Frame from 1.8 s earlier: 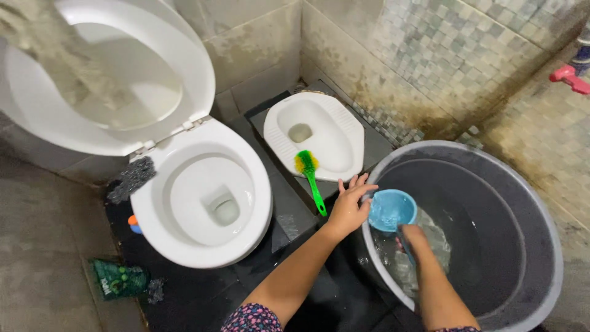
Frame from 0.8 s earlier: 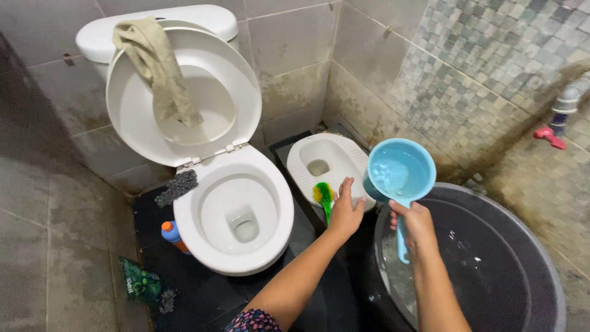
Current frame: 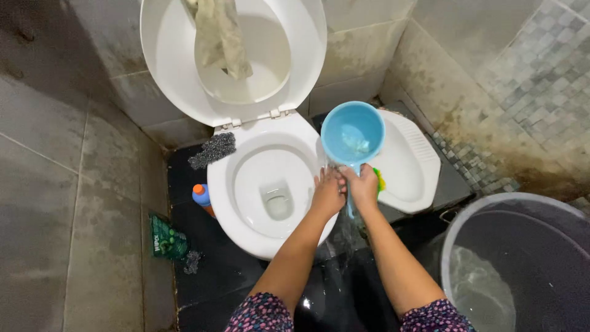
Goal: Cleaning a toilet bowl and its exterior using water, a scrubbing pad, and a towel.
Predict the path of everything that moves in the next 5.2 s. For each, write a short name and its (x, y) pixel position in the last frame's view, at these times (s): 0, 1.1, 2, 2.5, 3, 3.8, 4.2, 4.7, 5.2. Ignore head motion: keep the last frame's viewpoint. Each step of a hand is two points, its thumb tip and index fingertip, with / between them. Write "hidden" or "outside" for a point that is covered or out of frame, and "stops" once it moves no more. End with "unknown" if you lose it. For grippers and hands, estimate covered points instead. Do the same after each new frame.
light blue plastic water dipper: (353, 135) (329, 108) (272, 150) (288, 186) (348, 197) (413, 172) (412, 175) (489, 169) (577, 227)
dark gray mesh scrubbing pad: (213, 150) (213, 150) (235, 177) (260, 210) (334, 231) hidden hidden (379, 271) (379, 271)
left hand: (341, 193)/(338, 174) (262, 157)/(242, 131) (251, 188)/(257, 180) (272, 228)/(276, 225) (329, 245)/(331, 239) (374, 229)/(377, 227) (379, 219)/(383, 217) (429, 211)/(439, 196) (494, 244)/(510, 230)
right hand: (344, 168)/(347, 169) (310, 144)/(314, 136) (273, 199)/(277, 187) (298, 241)/(300, 227) (357, 258)/(359, 242) (415, 238)/(419, 230) (415, 238)/(414, 225) (466, 234)/(474, 222) (537, 282)/(545, 273)

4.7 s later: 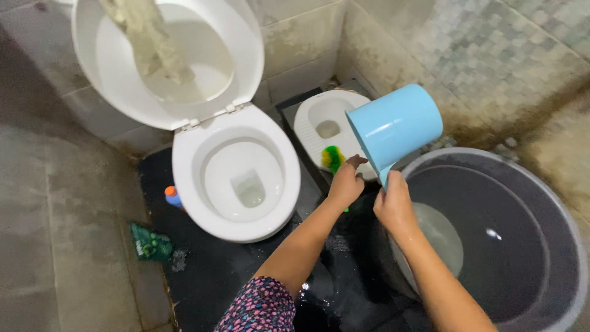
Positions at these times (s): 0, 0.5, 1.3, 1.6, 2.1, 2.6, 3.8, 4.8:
light blue plastic water dipper: (394, 127) (479, 167) (429, 222) (429, 207) (467, 179) (356, 139) (207, 145) (228, 125)
left hand: (357, 175)/(364, 159) (415, 194)/(426, 180) (411, 203)/(421, 191) (407, 200)/(413, 186) (394, 191)/(398, 178) (339, 181)/(341, 181) (225, 195)/(193, 182) (226, 203)/(196, 176)
right hand: (383, 188)/(388, 177) (454, 221)/(459, 212) (420, 241)/(420, 242) (426, 231)/(422, 232) (444, 217)/(446, 219) (333, 178)/(344, 184) (221, 180)/(231, 175) (235, 149)/(239, 149)

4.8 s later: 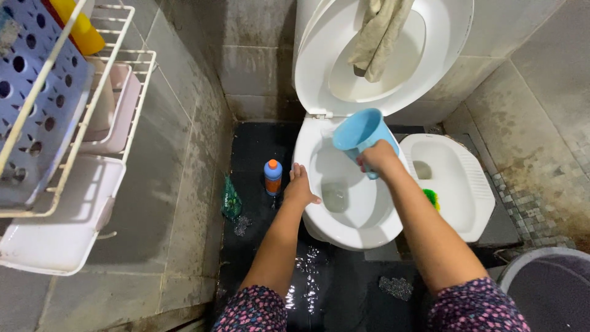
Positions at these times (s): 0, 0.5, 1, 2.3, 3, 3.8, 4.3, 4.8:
light blue plastic water dipper: (365, 135) (412, 146) (460, 149) (388, 199) outside (513, 307) (514, 319) (531, 328)
left hand: (318, 203)/(300, 164) (334, 192)/(328, 165) (387, 191)/(384, 182) (343, 216)/(335, 204) (465, 208)/(470, 194) (503, 291)/(509, 279) (490, 279)/(495, 266) (456, 227)/(460, 211)
right hand: (361, 159)/(363, 160) (404, 177)/(408, 176) (446, 185)/(451, 175) (405, 275)/(402, 250) (558, 290)/(564, 265) (494, 319)/(497, 317) (497, 310)/(497, 317) (479, 229)/(482, 223)

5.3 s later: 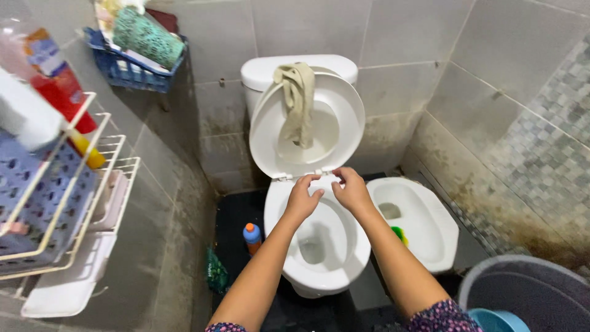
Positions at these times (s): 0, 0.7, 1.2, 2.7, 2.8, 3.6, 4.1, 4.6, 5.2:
beige towel: (296, 101) (284, 93) (289, 82) (303, 205) (297, 217) (277, 225) (269, 200) (269, 185) (266, 192)
left hand: (322, 191)/(318, 177) (284, 164)/(278, 149) (282, 154)/(276, 139) (275, 184)/(277, 181) (272, 190)/(272, 187) (280, 222)/(271, 220) (276, 199)/(264, 196) (273, 184)/(265, 182) (276, 197)/(261, 190)
right hand: (334, 182)/(335, 170) (290, 121)/(291, 101) (281, 88)/(297, 58) (319, 173)/(316, 166) (308, 185)/(305, 180) (269, 239)/(281, 218) (262, 214)/(261, 195) (263, 195)/(268, 181) (254, 206)/(256, 189)

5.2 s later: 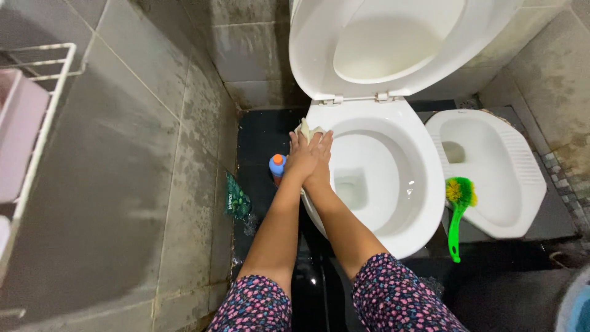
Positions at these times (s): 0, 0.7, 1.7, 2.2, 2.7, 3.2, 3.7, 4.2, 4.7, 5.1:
beige towel: (309, 136) (319, 214) (325, 137) (331, 135) (330, 119) (316, 150) (317, 180) (335, 208) (389, 231) (400, 228)
left hand: (320, 144)/(299, 128) (336, 222)/(310, 207) (345, 138)/(308, 126) (329, 124)/(346, 124) (331, 132)/(342, 116) (337, 170)/(339, 156) (343, 189)/(306, 174) (369, 218)/(328, 201) (388, 262)/(370, 223) (397, 257)/(383, 212)
right hand: (289, 155)/(293, 129) (306, 239)/(306, 215) (306, 166)/(308, 149) (319, 150)/(315, 139) (334, 176)/(326, 168) (315, 185)/(313, 176) (317, 206)/(318, 183) (349, 238)/(351, 207) (393, 260)/(401, 219) (411, 232)/(439, 217)

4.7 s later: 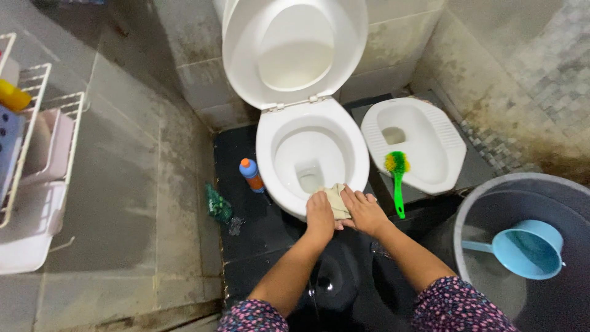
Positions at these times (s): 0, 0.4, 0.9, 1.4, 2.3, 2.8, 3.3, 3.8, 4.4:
beige towel: (336, 201) (344, 197) (350, 189) (351, 162) (342, 130) (349, 125) (354, 152) (356, 143) (341, 120)
left hand: (341, 227)/(322, 198) (346, 221)/(327, 186) (344, 199)/(338, 176) (357, 168)/(345, 159) (350, 121)/(341, 127) (353, 140)/(338, 132) (357, 174)/(352, 156) (366, 167)/(352, 146) (363, 144)/(347, 131)
right hand: (342, 223)/(343, 189) (354, 198)/(374, 182) (348, 190)/(364, 191) (350, 160)/(368, 154) (342, 122)/(352, 110) (342, 130)/(360, 121) (351, 176)/(354, 174) (344, 146)/(359, 149) (331, 128)/(352, 124)

